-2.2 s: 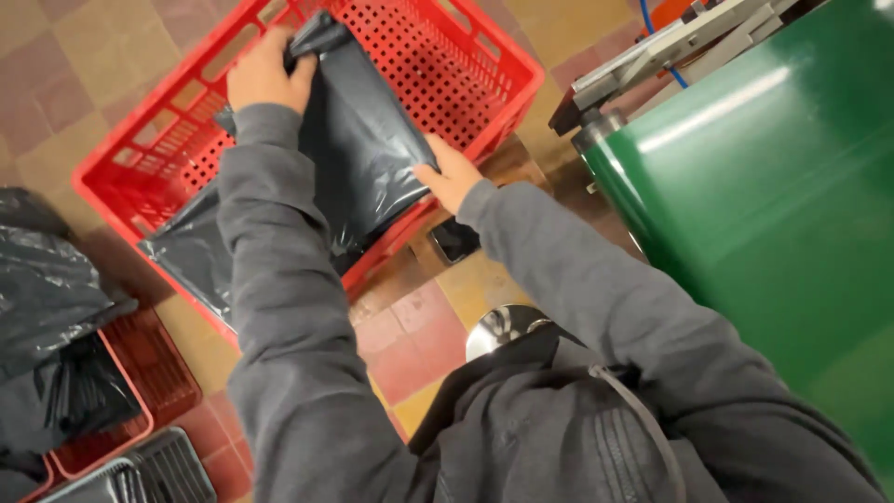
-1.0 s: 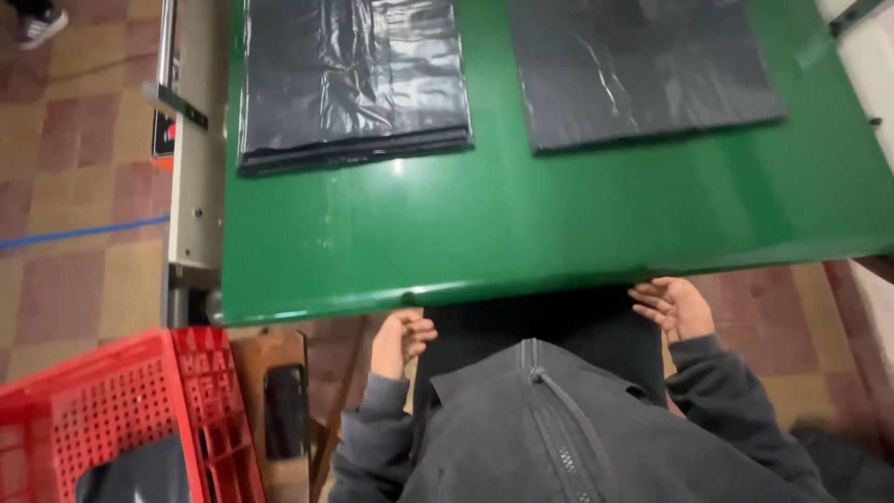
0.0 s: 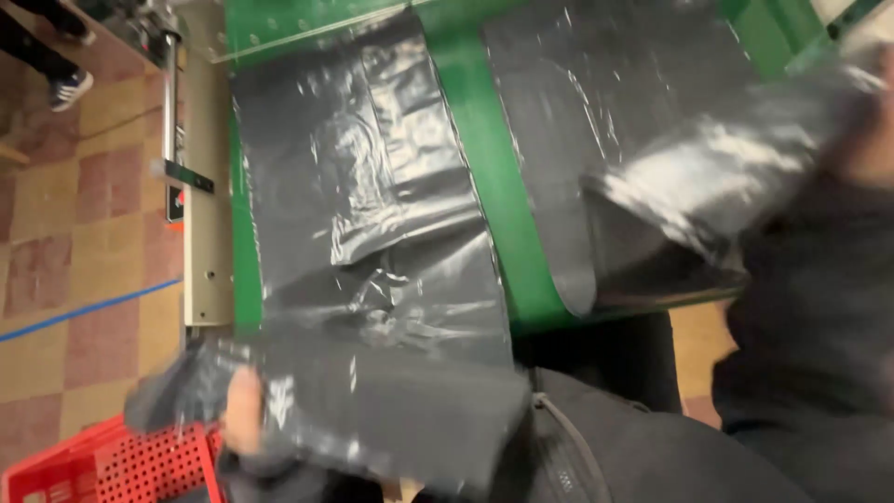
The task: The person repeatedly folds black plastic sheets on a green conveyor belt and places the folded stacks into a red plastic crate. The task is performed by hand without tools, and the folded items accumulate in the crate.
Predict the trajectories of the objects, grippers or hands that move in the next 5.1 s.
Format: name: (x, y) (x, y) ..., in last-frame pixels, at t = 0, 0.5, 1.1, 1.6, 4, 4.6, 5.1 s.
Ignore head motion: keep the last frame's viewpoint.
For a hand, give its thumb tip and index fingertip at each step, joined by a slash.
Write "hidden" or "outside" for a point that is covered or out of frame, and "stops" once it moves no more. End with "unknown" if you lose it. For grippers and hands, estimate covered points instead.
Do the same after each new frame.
black plastic sheet stack: (370, 251) (374, 173) (405, 195) (408, 185) (398, 281) (391, 285) (391, 285)
black plastic sheet stack: (650, 161) (676, 115) (676, 115) (676, 115) (676, 115) (654, 160) (653, 103)
left hand: (285, 380)/(266, 361) (318, 215)/(290, 208) (324, 311)/(312, 315) (452, 203)/(425, 165) (350, 301)/(325, 299) (552, 110)/(532, 77) (541, 10)/outside
right hand: (839, 80)/(840, 58) (487, 219)/(490, 211) (513, 202)/(525, 192) (466, 82)/(505, 67) (575, 279)/(570, 265) (835, 200)/(875, 194) (832, 74)/(860, 43)

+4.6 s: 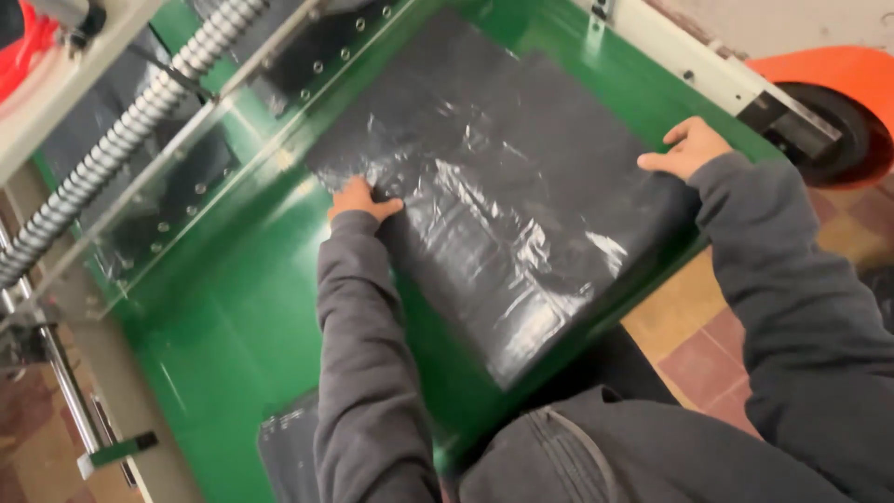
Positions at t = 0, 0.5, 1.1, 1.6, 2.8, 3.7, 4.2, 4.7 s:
black plastic sheet stack: (289, 447) (289, 447) (289, 447) (289, 447) (289, 447) (289, 447) (358, 437) (438, 426)
black plastic sheet stack: (503, 196) (471, 147) (459, 125) (515, 186) (540, 229) (472, 304) (365, 448) outside
left hand: (396, 204)/(366, 185) (337, 139)/(310, 127) (558, 165)/(526, 121) (354, 237)/(383, 221) (531, 262)/(528, 271) (440, 372)/(416, 366) (326, 458)/(302, 482) outside
right hand: (646, 163)/(674, 142) (579, 77)/(581, 49) (496, 11)/outside (634, 118)/(630, 114) (596, 296)/(572, 287) (543, 244)/(535, 234) (415, 374)/(409, 363) (418, 411)/(376, 395)

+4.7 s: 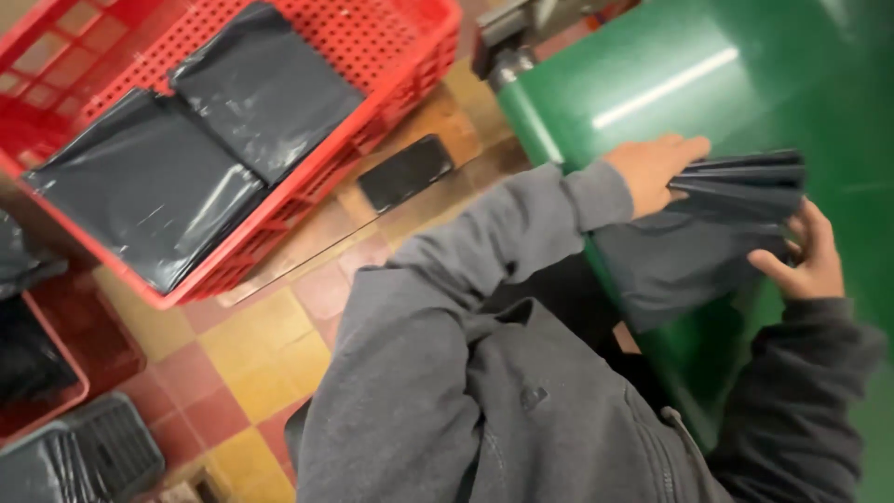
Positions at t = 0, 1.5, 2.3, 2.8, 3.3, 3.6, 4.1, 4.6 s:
black plastic sheet stack: (705, 231) (280, 79) (358, 89) stops
black plastic sheet stack: hidden hidden outside (690, 83) (771, 46) (827, 20) (773, 106) (772, 124)
black plastic sheet stack: hidden hidden outside (867, 397) outside outside stops
left hand: (670, 189)/(693, 153) (265, 54)/(247, 32) (536, 233)/(537, 246) (505, 166)/(510, 181) unknown
right hand: (753, 255)/(795, 206) (548, 235)/(544, 201) (698, 436)/(692, 424) (703, 476)/(696, 454) unknown

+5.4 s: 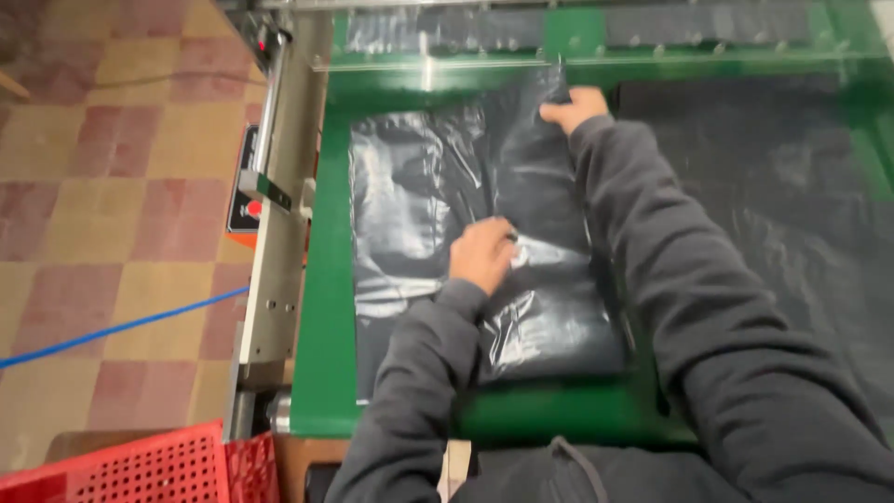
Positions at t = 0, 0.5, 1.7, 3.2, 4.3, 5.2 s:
black plastic sheet stack: (475, 231) (465, 304) (489, 328) (412, 315) stops
black plastic sheet stack: (761, 217) (761, 217) (761, 217) (773, 226) (834, 286) (803, 368)
left hand: (513, 251)/(509, 231) (295, 241)/(320, 237) (434, 342)/(418, 338) (651, 119)/(626, 75) (571, 175)/(591, 191) (712, 395)/(707, 397)
right hand: (542, 121)/(553, 118) (587, 334)/(585, 337) (593, 357)/(569, 354) (862, 184)/outside outside (732, 444)/(715, 410)

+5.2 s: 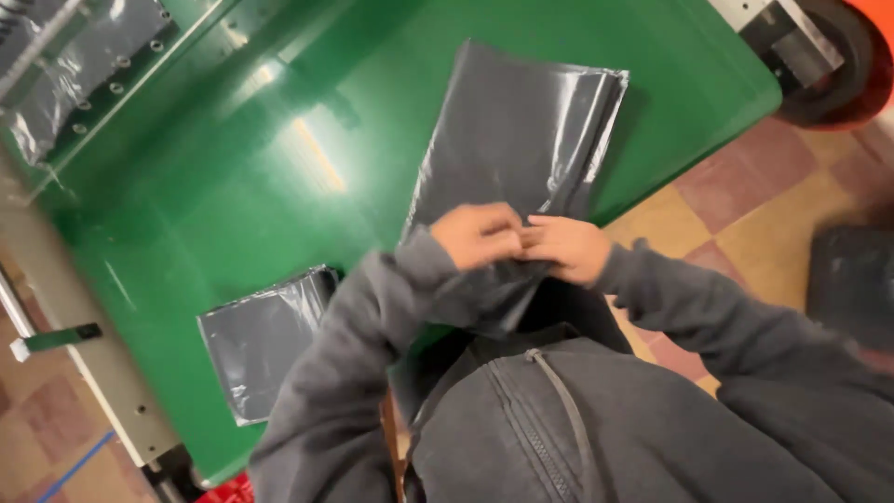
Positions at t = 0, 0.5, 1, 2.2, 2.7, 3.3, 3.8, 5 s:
black plastic sheet stack: (510, 175) (533, 156) (493, 203) (365, 311) outside outside outside outside
black plastic sheet stack: hidden hidden hidden hidden hidden hidden (72, 213) (246, 301)
black plastic sheet stack: hidden hidden hidden hidden hidden hidden (287, 13) (535, 157)
left hand: (506, 234)/(513, 235) (456, 167)/(435, 171) (395, 321)/(379, 319) (289, 350)/(276, 350) outside outside (313, 499)/(324, 492) (337, 452)/(326, 432)
right hand: (537, 264)/(515, 244) (599, 177)/(589, 178) (541, 207)/(525, 177) (364, 379)/(338, 366) outside outside (522, 282)/(519, 285) (621, 259)/(610, 256)

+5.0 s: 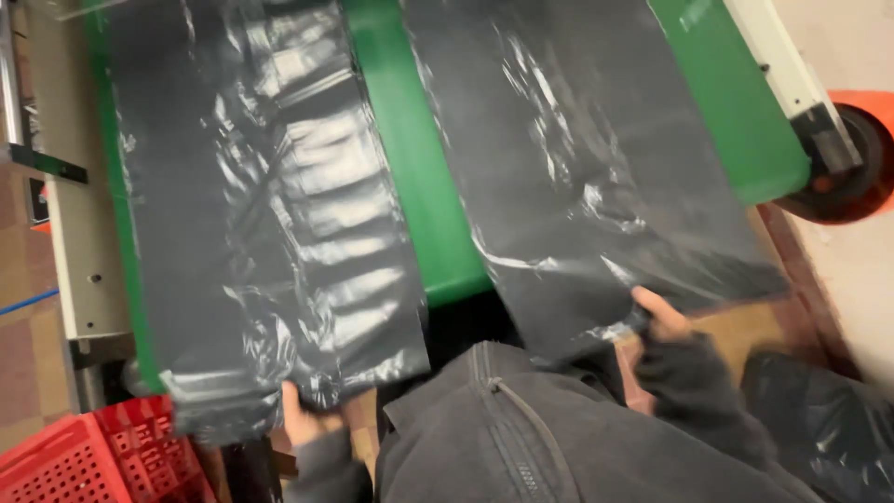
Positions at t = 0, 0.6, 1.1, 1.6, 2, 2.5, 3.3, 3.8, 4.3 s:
black plastic sheet stack: (265, 210) (256, 207) (270, 183) (308, 164) (322, 172) (307, 191) (377, 224) (387, 222) (300, 261)
black plastic sheet stack: (587, 161) (617, 107) (562, 65) (562, 65) (562, 65) (562, 65) (562, 65) (562, 65) (542, 132)
left hand: (304, 395)/(298, 373) (159, 152)/(168, 163) (195, 318)/(179, 339) (249, 277)/(207, 273) (345, 173)/(316, 142) (123, 172)/(196, 157) (329, 347)/(314, 349) (311, 275)/(307, 289) (464, 275)/(459, 245)
right hand: (641, 281)/(631, 277) (523, 87)/(504, 92) (401, 217)/(412, 207) (448, 170)/(459, 156) (367, 54)/(398, 41) (395, 153)/(395, 142) (346, 316)/(329, 301) (451, 242)/(449, 241) unknown

